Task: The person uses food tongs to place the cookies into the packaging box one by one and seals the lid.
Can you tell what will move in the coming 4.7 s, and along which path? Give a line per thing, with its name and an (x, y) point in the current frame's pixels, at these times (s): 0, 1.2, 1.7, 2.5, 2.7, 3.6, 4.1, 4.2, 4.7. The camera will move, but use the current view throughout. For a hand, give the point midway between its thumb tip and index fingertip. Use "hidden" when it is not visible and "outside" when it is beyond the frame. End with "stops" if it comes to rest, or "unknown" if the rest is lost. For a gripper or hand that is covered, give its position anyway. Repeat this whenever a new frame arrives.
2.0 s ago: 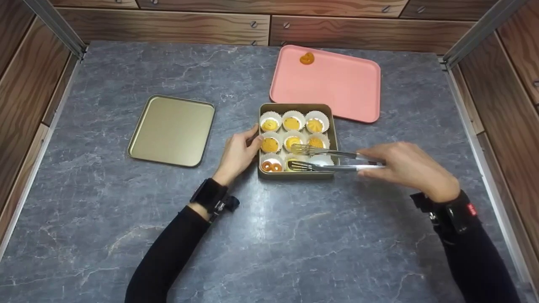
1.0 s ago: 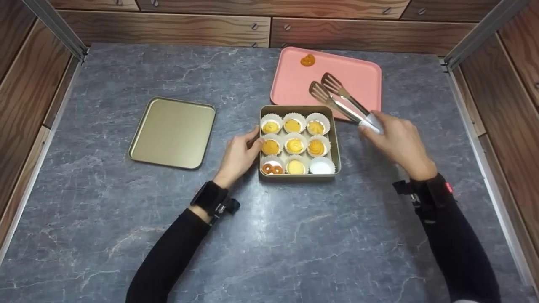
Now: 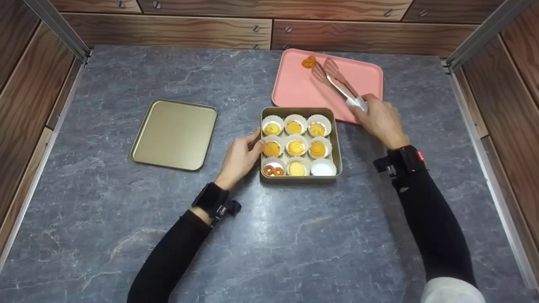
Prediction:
metal food tongs: (348, 91) (336, 80) (335, 81) (341, 84) (342, 89) (344, 94) (350, 100) (351, 101) (356, 109)
brown pretzel-shaped cookie: (309, 62) (309, 62) (312, 60) (324, 63) (320, 66) (320, 71) (323, 75) stops
right hand: (360, 109) (349, 100) (349, 100) (356, 106) (355, 108) (358, 116) (363, 120) (365, 121) (369, 130)

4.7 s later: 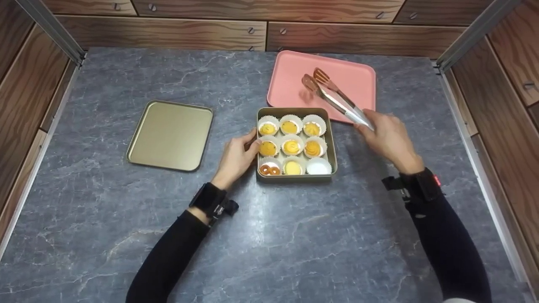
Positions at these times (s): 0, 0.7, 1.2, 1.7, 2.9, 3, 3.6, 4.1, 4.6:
metal food tongs: (349, 109) (360, 129) (365, 139) (370, 149) (379, 165) (380, 166) (378, 167) (375, 165) (373, 155)
brown pretzel-shaped cookie: (317, 79) (319, 93) (317, 107) (317, 120) (318, 151) (318, 151) (320, 161) (318, 166) (317, 170)
right hand: (363, 129) (374, 142) (379, 152) (386, 160) (403, 174) (404, 175) (403, 176) (398, 173) (398, 165)

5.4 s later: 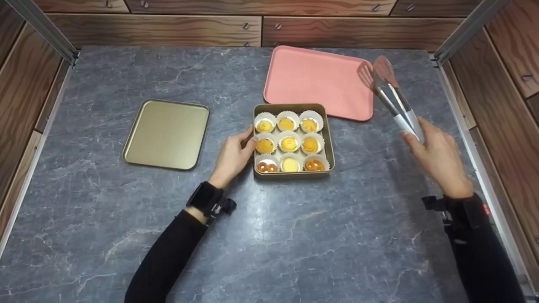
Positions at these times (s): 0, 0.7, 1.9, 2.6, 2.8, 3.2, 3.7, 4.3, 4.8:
metal food tongs: (402, 113) (409, 125) (405, 133) stops
square gold tin lid: (166, 134) (166, 134) (166, 134) (166, 134) (166, 134) (166, 134) (167, 135) (177, 132) (186, 108)
left hand: (263, 136) (263, 136) (263, 136) (239, 139) (215, 134) (171, 119) (152, 131) (152, 132) (167, 120)
right hand: (413, 129) (417, 143) (421, 139) (373, 147) (358, 153) (344, 159) (328, 162) (317, 160) (317, 160)

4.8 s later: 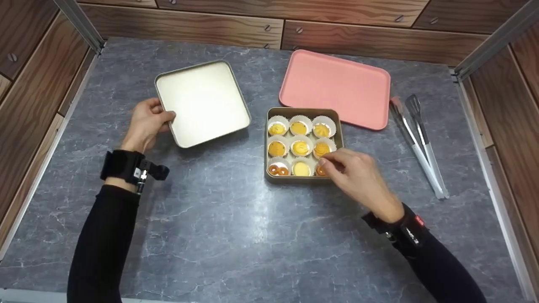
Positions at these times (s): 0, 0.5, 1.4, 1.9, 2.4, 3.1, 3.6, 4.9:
square gold tin lid: (203, 104) (232, 87) (302, 124) (303, 134) (303, 131) (305, 138) (305, 140) (306, 142)
left hand: (184, 113) (212, 105) (259, 125) (266, 136) (263, 128) (275, 140) stops
right hand: (328, 165) (325, 160) (344, 127) (347, 128) (348, 135) (348, 138) stops

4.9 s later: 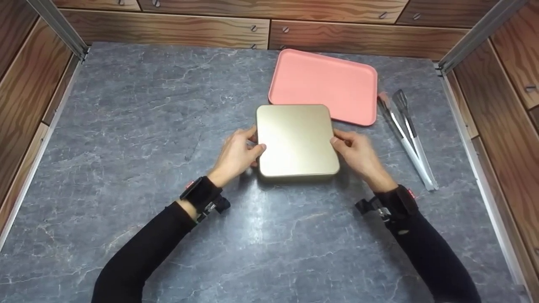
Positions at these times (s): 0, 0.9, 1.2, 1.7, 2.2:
left hand: (269, 141) (269, 142) (269, 141) (283, 128) (285, 126)
right hand: (339, 139) (338, 139) (338, 140) (321, 124) (318, 122)

